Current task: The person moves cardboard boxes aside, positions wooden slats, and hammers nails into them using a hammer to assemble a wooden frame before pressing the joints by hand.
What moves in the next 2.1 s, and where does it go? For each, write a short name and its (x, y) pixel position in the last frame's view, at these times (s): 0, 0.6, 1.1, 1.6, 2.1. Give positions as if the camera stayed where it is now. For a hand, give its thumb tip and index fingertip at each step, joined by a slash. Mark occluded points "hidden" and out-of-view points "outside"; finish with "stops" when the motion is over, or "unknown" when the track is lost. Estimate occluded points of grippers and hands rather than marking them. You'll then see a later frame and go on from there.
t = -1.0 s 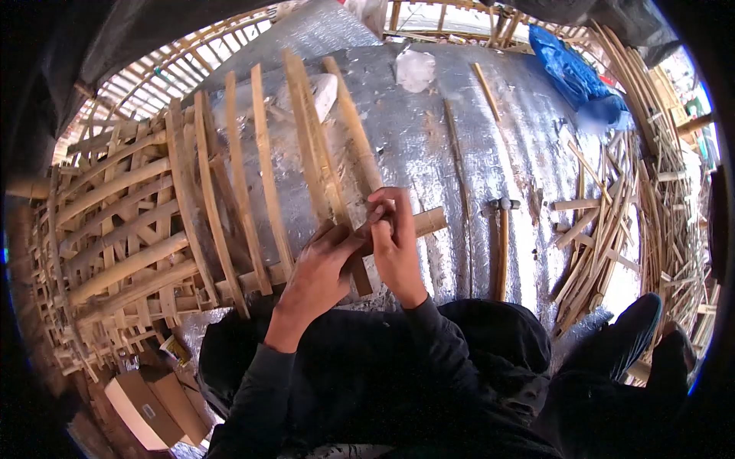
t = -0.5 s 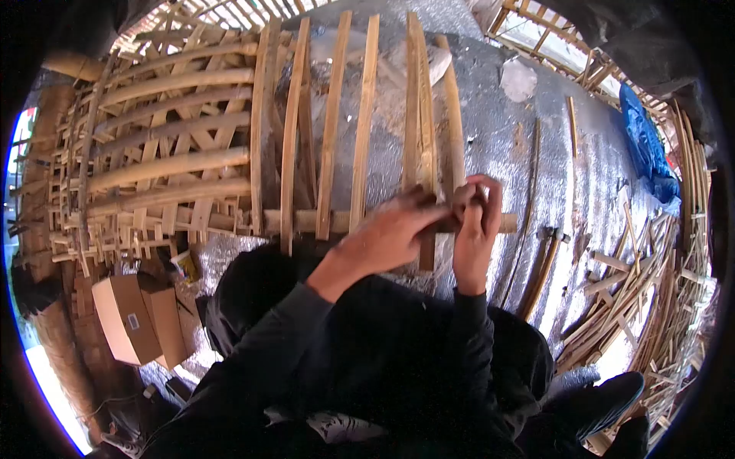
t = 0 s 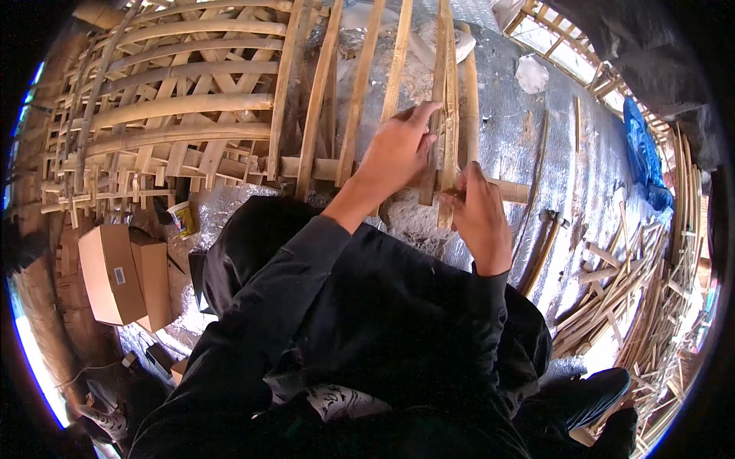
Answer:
wooden slat frame: (357, 101) (357, 101) (361, 85) (367, 72) (362, 87)
loose wooden slat: (451, 120) (453, 125) (458, 132) (461, 123) (465, 135)
left hand: (433, 135)/(441, 104) (412, 157)/(419, 129) (392, 132)/(391, 101) (386, 124)/(386, 95) (393, 121)/(398, 97)
right hand: (447, 197)/(464, 182) (449, 213)/(456, 210) (449, 225)/(460, 216) (462, 218)/(468, 209) (470, 218)/(480, 213)

